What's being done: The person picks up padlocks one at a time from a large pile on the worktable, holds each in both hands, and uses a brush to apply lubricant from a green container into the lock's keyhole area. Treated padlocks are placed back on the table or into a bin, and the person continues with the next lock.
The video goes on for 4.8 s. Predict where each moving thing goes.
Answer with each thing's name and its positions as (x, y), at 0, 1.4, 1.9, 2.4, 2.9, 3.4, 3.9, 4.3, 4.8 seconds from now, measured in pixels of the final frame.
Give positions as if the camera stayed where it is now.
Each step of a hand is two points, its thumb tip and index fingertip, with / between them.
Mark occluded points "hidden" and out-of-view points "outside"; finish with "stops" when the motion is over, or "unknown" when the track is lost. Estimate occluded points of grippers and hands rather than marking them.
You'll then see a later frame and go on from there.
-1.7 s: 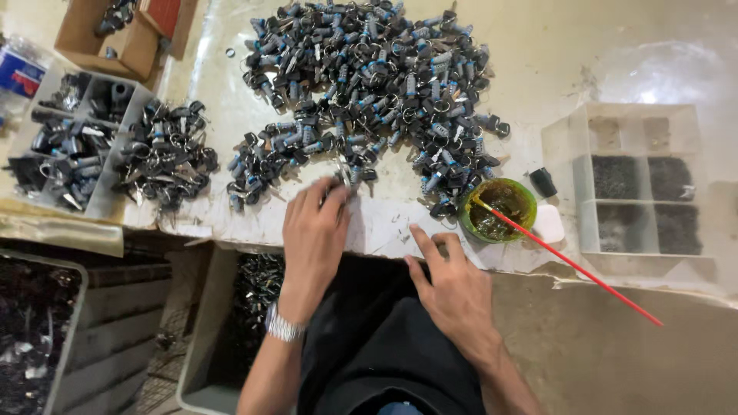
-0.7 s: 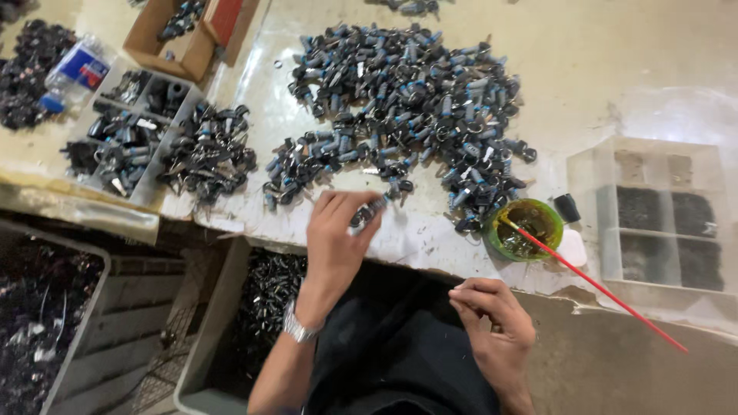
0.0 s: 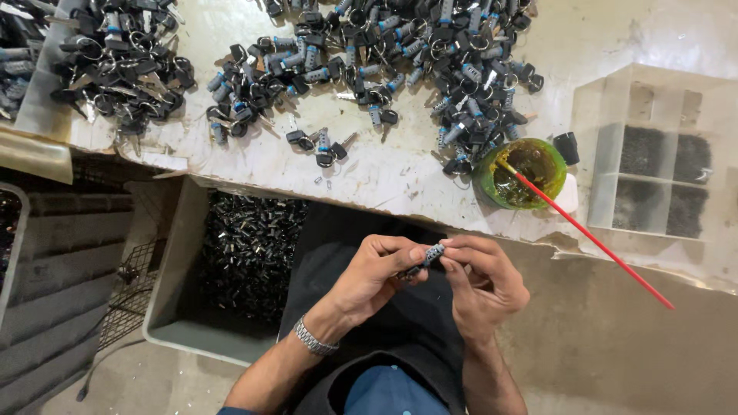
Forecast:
red-handled brush: (583, 233) (589, 263) (567, 263) (572, 226) (581, 235) stops
grey-blue lock cylinder with keys: (426, 258) (426, 235) (421, 234) (295, 227) hidden hidden hidden hidden hidden
grey-blue lock cylinder with keys: (325, 149) (325, 149) (325, 149) (325, 149) (339, 157) (348, 191) (403, 226) (431, 248) (416, 243)
left hand: (417, 252)/(429, 256) (429, 248)/(430, 222) (424, 245)/(421, 218) (313, 231)/(311, 207) (344, 161)/(337, 140) (347, 190)/(345, 165) (402, 237)/(403, 209) (427, 263)/(429, 237) (417, 254)/(416, 229)
right hand: (446, 255)/(454, 249) (639, 291)/(604, 271) (609, 293)/(573, 281) (605, 259)/(580, 240) (417, 242)/(429, 213) (407, 239)/(421, 200) (447, 246)/(449, 234) (445, 248)/(451, 240) (575, 247)/(571, 228)

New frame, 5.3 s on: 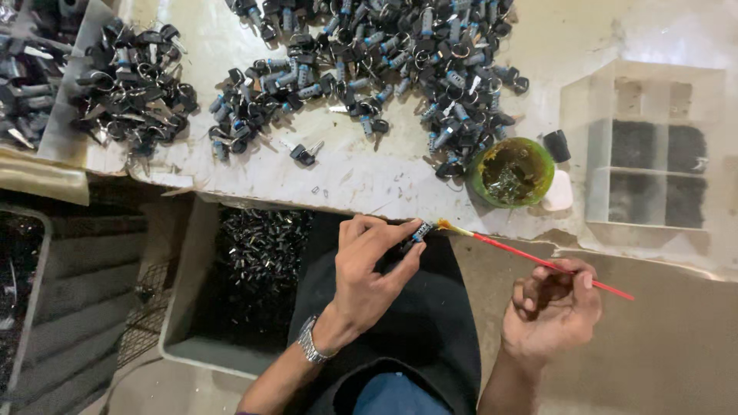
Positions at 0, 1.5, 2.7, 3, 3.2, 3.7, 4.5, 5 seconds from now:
red-handled brush: (535, 259) (530, 200) stops
black-headed key: (301, 153) (304, 202) hidden hidden hidden hidden hidden hidden
left hand: (418, 247)/(412, 222) (289, 200)/(289, 183) (302, 151)/(278, 98) (278, 91)/(247, 60) (316, 90)/(298, 59) outside (319, 36)/(305, 15) (299, 17)/(316, 1)
right hand: (593, 278)/(563, 272) (411, 226)/(417, 221) (419, 208)/(428, 204) (421, 207)/(429, 204) (419, 206)/(427, 203) (410, 186)/(417, 175) (414, 196)/(419, 190) (418, 193)/(413, 180)

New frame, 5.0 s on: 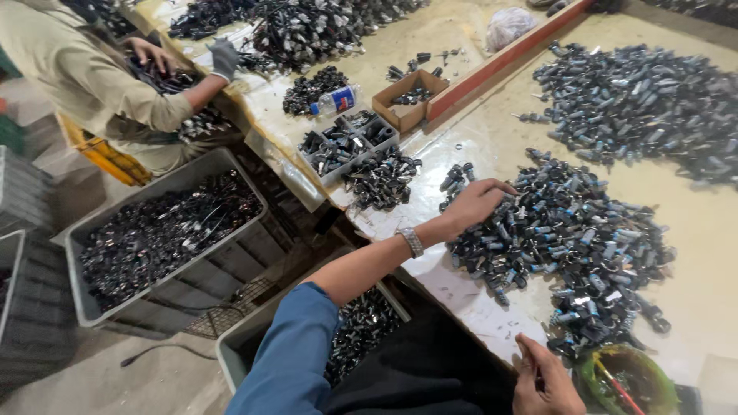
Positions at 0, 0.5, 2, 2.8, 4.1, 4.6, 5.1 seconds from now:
red-handled brush: (620, 388) (620, 388) (620, 388) outside outside stops
grey-blue lock cylinder with keys: hidden (521, 379) (504, 367) (522, 358) hidden hidden hidden
grey-blue lock cylinder with keys: hidden hidden hidden hidden (498, 374) (505, 387) (446, 342)
left hand: (501, 191)/(515, 189) (515, 365)/(514, 349) (498, 383)/(511, 360) (518, 370)/(524, 345) (487, 372)/(498, 375) (498, 394)/(509, 374) (442, 345)/(451, 337)
right hand: (523, 348)/(525, 333) (531, 369)/(536, 357) outside outside (516, 398)/(522, 387) (516, 402)/(527, 395) (527, 407)/(532, 401)

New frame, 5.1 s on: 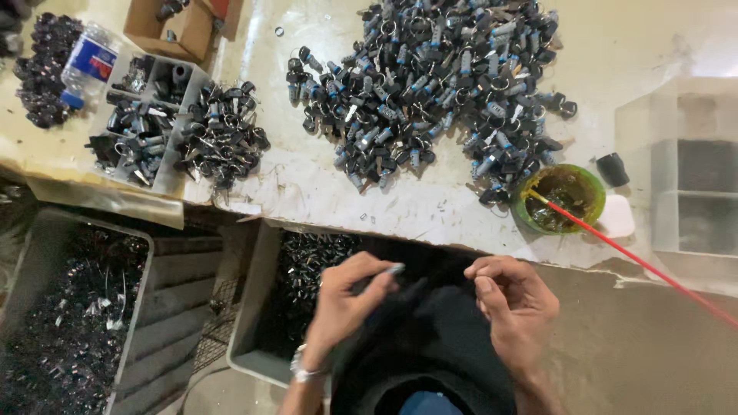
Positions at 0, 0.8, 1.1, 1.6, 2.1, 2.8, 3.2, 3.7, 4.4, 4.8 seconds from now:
red-handled brush: (634, 257) (634, 257) (634, 257) (634, 257) (634, 257) (588, 295) (673, 289) (611, 276) stops
grey-blue lock cylinder with keys: hidden (354, 219) (445, 286) (458, 291) (462, 274) (453, 260) (443, 264) hidden hidden hidden
grey-blue lock cylinder with keys: hidden hidden hidden hidden hidden hidden hidden hidden (395, 205) (441, 254)
black-headed key: hidden hidden hidden hidden hidden hidden hidden hidden (414, 204) (380, 199)
left hand: (390, 277)/(394, 263) (353, 219)/(368, 205) (433, 278)/(448, 287) (447, 299)/(451, 286) (458, 285)/(458, 261) (452, 273)/(445, 250) (430, 276)/(421, 255) (393, 193)/(376, 186) (387, 205)/(399, 195) (438, 263)/(440, 238)
right hand: (488, 280)/(490, 272) (486, 286)/(489, 277) (465, 286)/(471, 277) (467, 298)/(468, 280) (605, 274)/(608, 251) (653, 314)/(621, 305) (722, 322)/(680, 305) (515, 260)/(514, 270) (438, 264)/(446, 224) (459, 265)/(466, 249)

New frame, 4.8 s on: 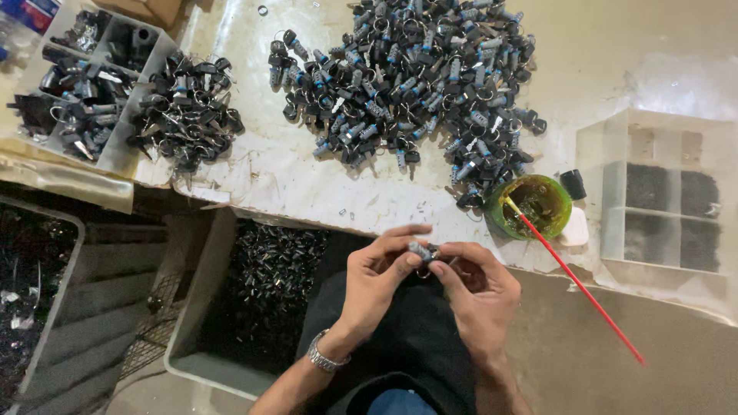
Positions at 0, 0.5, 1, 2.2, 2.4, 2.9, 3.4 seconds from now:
grey-blue lock cylinder with keys: (422, 254) (441, 265) (453, 273) (401, 255) (395, 258) (422, 262) (435, 276)
black-headed key: (365, 195) (321, 183) (272, 171) hidden hidden hidden hidden
left hand: (420, 262)/(423, 237) (433, 273)/(437, 253) (305, 178)/(294, 159) (395, 263)/(400, 251) (384, 254)/(398, 254) (420, 276)/(420, 249) (433, 292)/(431, 267)
right hand: (438, 265)/(446, 250) (455, 278)/(465, 273) (464, 281)/(471, 272) (422, 264)/(426, 219) (418, 265)/(423, 223) (452, 273)/(458, 265) (450, 280)/(455, 273)

